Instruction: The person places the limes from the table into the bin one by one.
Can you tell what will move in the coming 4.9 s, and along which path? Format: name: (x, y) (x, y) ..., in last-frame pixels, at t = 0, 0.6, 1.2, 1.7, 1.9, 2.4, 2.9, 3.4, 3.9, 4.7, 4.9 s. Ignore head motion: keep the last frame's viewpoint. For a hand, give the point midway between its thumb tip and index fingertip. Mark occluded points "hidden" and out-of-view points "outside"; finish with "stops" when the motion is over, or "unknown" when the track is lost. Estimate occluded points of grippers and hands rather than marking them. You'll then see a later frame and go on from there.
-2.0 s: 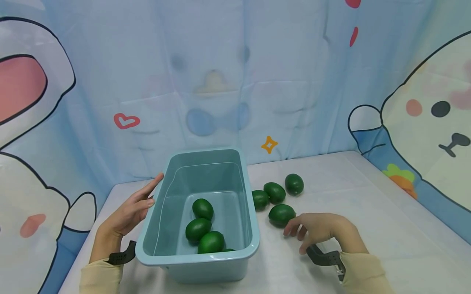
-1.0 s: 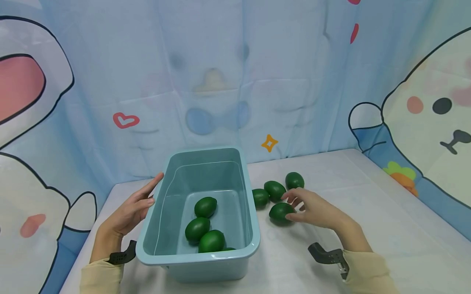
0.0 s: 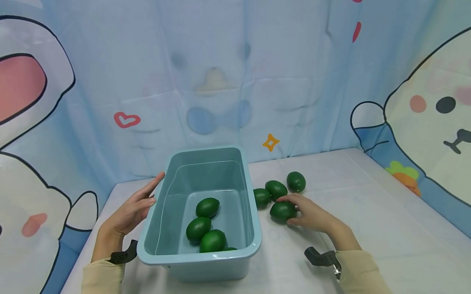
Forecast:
green lime: (283, 212) (285, 199) (275, 181) (254, 193) (249, 195) (236, 205) (228, 223) stops
right hand: (294, 209) (296, 197) (292, 181) (274, 192) (269, 193) (257, 204) (256, 206) (256, 206) (268, 193) (306, 181) (302, 180)

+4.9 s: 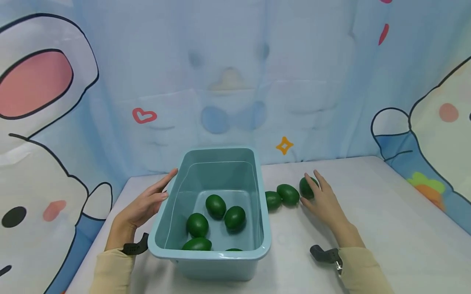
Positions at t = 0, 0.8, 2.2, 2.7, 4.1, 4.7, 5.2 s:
green lime: (308, 187) (307, 189) (306, 192) (316, 191) (327, 174) (325, 168) (320, 165)
right hand: (315, 185) (317, 189) (315, 189) (321, 187) (335, 170) (333, 164) (326, 161)

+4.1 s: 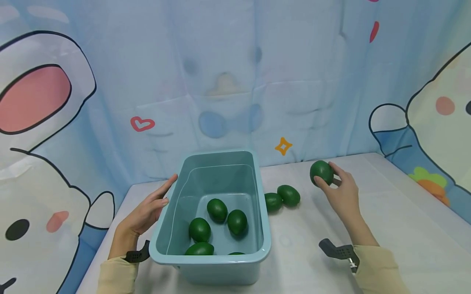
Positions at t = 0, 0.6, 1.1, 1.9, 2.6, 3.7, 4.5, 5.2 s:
green lime: (322, 173) (318, 167) (312, 163) (299, 166) (290, 169) (276, 180) (273, 180) (265, 179)
right hand: (334, 169) (331, 163) (324, 160) (311, 162) (303, 166) (290, 176) (291, 177) (287, 175)

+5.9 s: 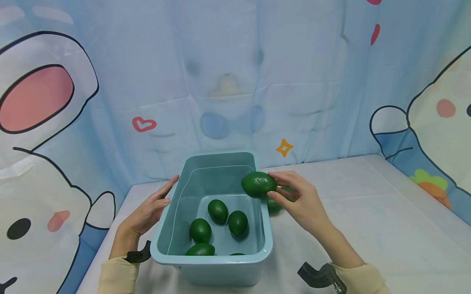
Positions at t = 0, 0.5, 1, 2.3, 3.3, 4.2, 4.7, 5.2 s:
green lime: (258, 185) (254, 189) (249, 193) (238, 237) stops
right hand: (280, 184) (275, 187) (271, 191) (271, 191) (299, 178) (301, 195) stops

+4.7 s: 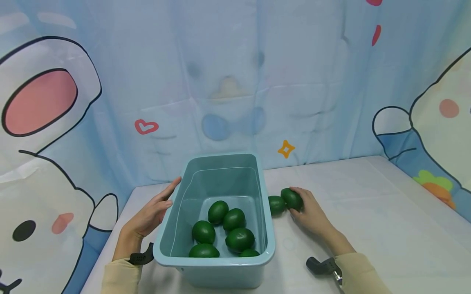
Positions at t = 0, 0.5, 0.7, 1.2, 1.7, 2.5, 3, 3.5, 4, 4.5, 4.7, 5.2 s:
green lime: (291, 198) (293, 198) (293, 198) (294, 198) (295, 196) (298, 192) (298, 191) (298, 188) (297, 185) (295, 183) stops
right hand: (302, 197) (303, 196) (303, 196) (304, 196) (305, 194) (308, 190) (309, 189) (308, 187) (307, 184) (306, 183) (305, 182) (304, 179)

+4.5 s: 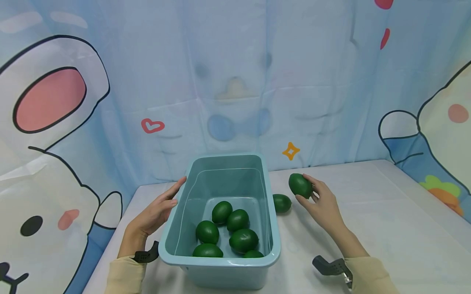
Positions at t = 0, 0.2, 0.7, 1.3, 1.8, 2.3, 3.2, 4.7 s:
green lime: (300, 185) (300, 184) (298, 183) (294, 181) (294, 180) (289, 180) (283, 182) (270, 186)
right hand: (311, 185) (310, 184) (309, 182) (305, 181) (305, 180) (301, 180) (295, 182) (283, 186)

